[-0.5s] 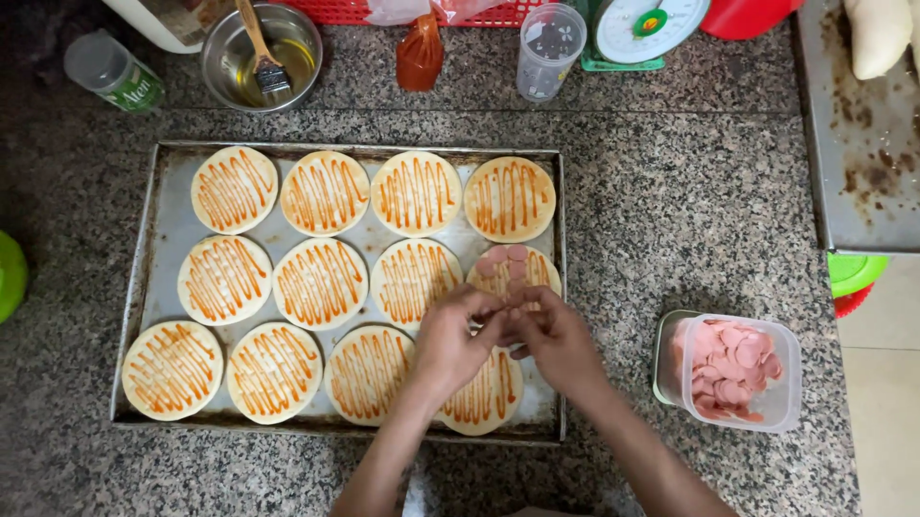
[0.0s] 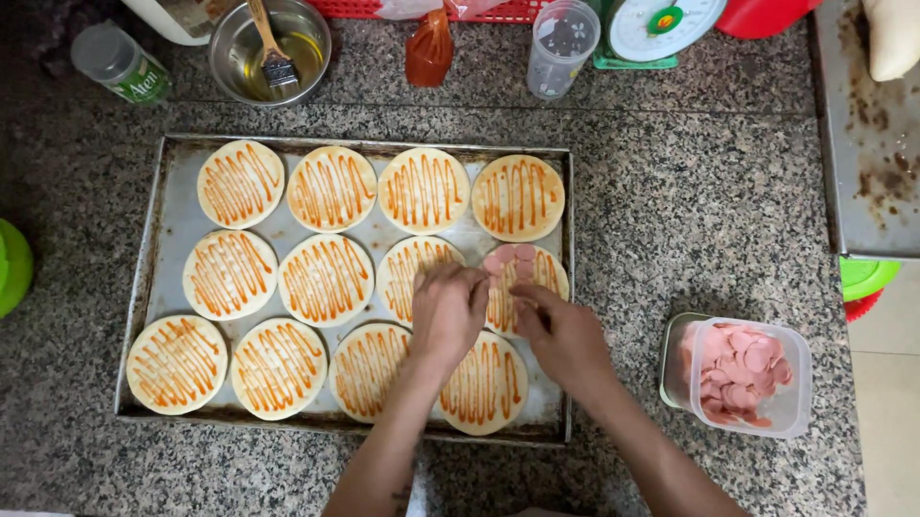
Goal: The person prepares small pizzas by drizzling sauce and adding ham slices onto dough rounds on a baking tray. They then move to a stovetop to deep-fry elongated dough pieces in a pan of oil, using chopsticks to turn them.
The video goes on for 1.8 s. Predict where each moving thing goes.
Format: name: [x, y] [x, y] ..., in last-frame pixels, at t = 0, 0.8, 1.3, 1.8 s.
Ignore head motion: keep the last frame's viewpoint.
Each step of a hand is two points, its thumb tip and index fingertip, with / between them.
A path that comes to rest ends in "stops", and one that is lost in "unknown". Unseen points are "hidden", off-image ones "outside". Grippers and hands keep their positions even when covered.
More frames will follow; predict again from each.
left hand: [488, 287]/[485, 287] [471, 277]/[463, 284] [479, 309]/[487, 285] [486, 314]/[496, 288]
right hand: [522, 307]/[508, 293] [502, 320]/[490, 302] [543, 306]/[530, 283] [558, 305]/[548, 289]

